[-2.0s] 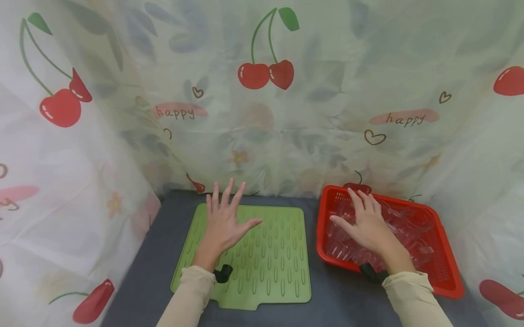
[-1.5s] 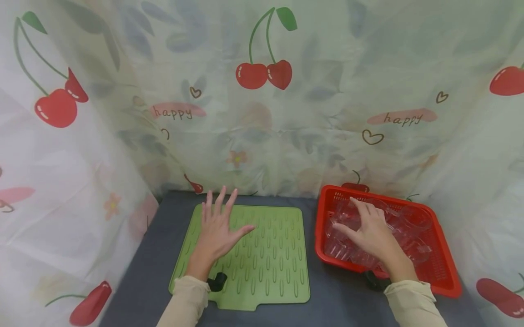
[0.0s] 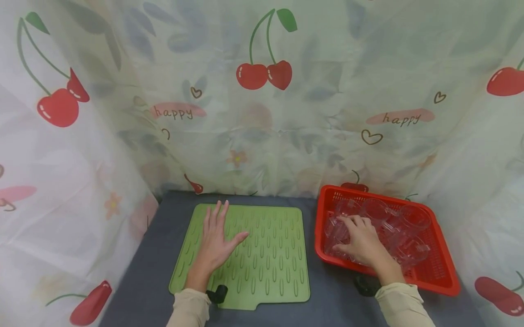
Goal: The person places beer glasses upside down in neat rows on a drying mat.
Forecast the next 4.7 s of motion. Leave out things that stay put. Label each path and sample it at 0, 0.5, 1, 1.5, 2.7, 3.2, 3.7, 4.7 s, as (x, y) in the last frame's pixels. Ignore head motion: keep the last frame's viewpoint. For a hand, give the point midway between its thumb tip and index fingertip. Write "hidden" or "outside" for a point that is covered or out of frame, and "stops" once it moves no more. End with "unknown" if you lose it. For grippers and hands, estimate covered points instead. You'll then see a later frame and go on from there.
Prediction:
clear ribbed beer glass with handle: (340, 239) (339, 236) (340, 234) (342, 232) (341, 217) (334, 216) (321, 214) (297, 217)
right hand: (334, 231) (333, 230) (336, 226) (340, 220) (349, 205) (346, 205) (336, 203) (313, 207)

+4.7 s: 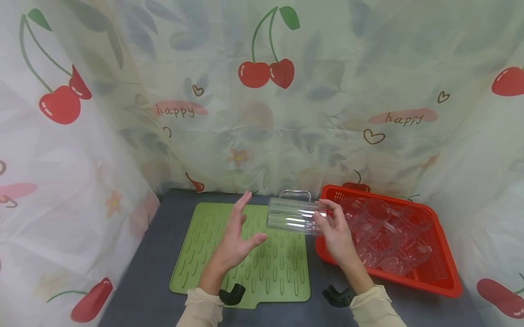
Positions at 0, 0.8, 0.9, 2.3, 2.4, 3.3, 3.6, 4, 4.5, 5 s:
clear ribbed beer glass with handle: (298, 216) (282, 222) (281, 222) (269, 226) (268, 226) (242, 208) (231, 202) (220, 198) (214, 199) (213, 201)
left hand: (259, 211) (269, 211) (270, 211) (268, 215) (268, 214) (248, 200) (241, 196) (231, 192) (226, 191) (224, 193)
right hand: (315, 206) (301, 210) (300, 210) (287, 221) (287, 221) (303, 214) (309, 214) (318, 216) (333, 215) (350, 216)

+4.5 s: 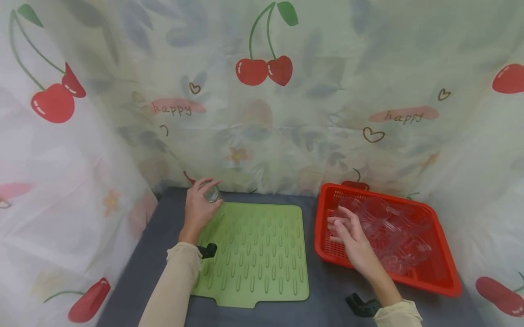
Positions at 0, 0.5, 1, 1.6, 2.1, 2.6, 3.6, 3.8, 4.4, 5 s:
left hand: (224, 190) (223, 192) (221, 195) (220, 193) (211, 194) (203, 216) (207, 239) stops
right hand: (332, 214) (349, 215) (355, 208) (353, 202) (341, 204) (340, 204) (336, 199) stops

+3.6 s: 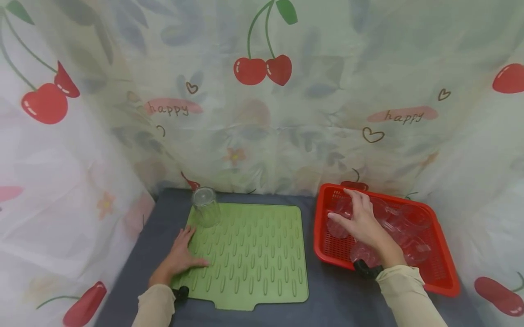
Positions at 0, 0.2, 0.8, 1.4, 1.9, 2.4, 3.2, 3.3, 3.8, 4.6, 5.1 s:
clear ribbed beer glass with handle: (343, 216) (343, 216) (343, 216) (343, 216) (343, 216) (341, 218) (341, 215) (341, 214) (341, 208) (330, 200) (315, 205)
right hand: (335, 200) (333, 200) (334, 197) (335, 196) (333, 205) (334, 205) (335, 201) (335, 201) (337, 198) (331, 191) (323, 194)

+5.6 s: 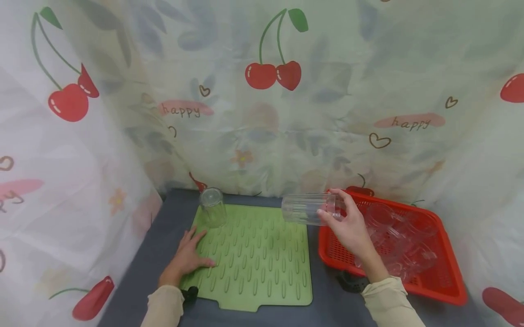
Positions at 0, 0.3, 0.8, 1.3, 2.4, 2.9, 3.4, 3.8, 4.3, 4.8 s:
clear ribbed beer glass with handle: (311, 209) (307, 210) (301, 212) (294, 216) (277, 224) (275, 226) (274, 228) stops
left hand: (213, 243) (213, 241) (219, 231) (234, 218) (257, 214) (262, 214) (267, 219) (270, 223) (267, 223) (272, 221)
right hand: (321, 199) (318, 200) (315, 204) (308, 207) (292, 214) (290, 216) (288, 219) (287, 221) (285, 224) (287, 227)

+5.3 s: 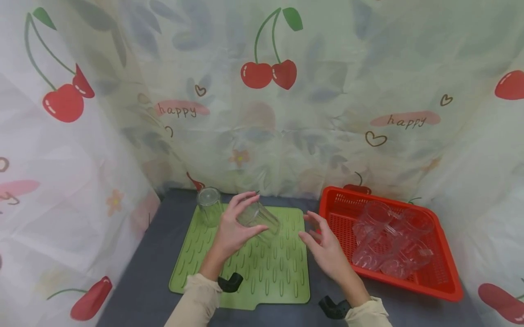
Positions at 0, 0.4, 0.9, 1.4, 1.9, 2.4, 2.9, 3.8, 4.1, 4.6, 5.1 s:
clear ribbed beer glass with handle: (259, 219) (254, 211) (251, 207) (248, 205) (247, 207) stops
left hand: (264, 210) (262, 205) (259, 202) (256, 201) (255, 200) (260, 200) (261, 201) (245, 204) (237, 209) (222, 219) (216, 231)
right hand: (302, 220) (322, 218) (337, 219) (339, 220) (341, 220) (344, 220) (355, 216) (369, 218) (372, 224) (372, 230) (370, 233)

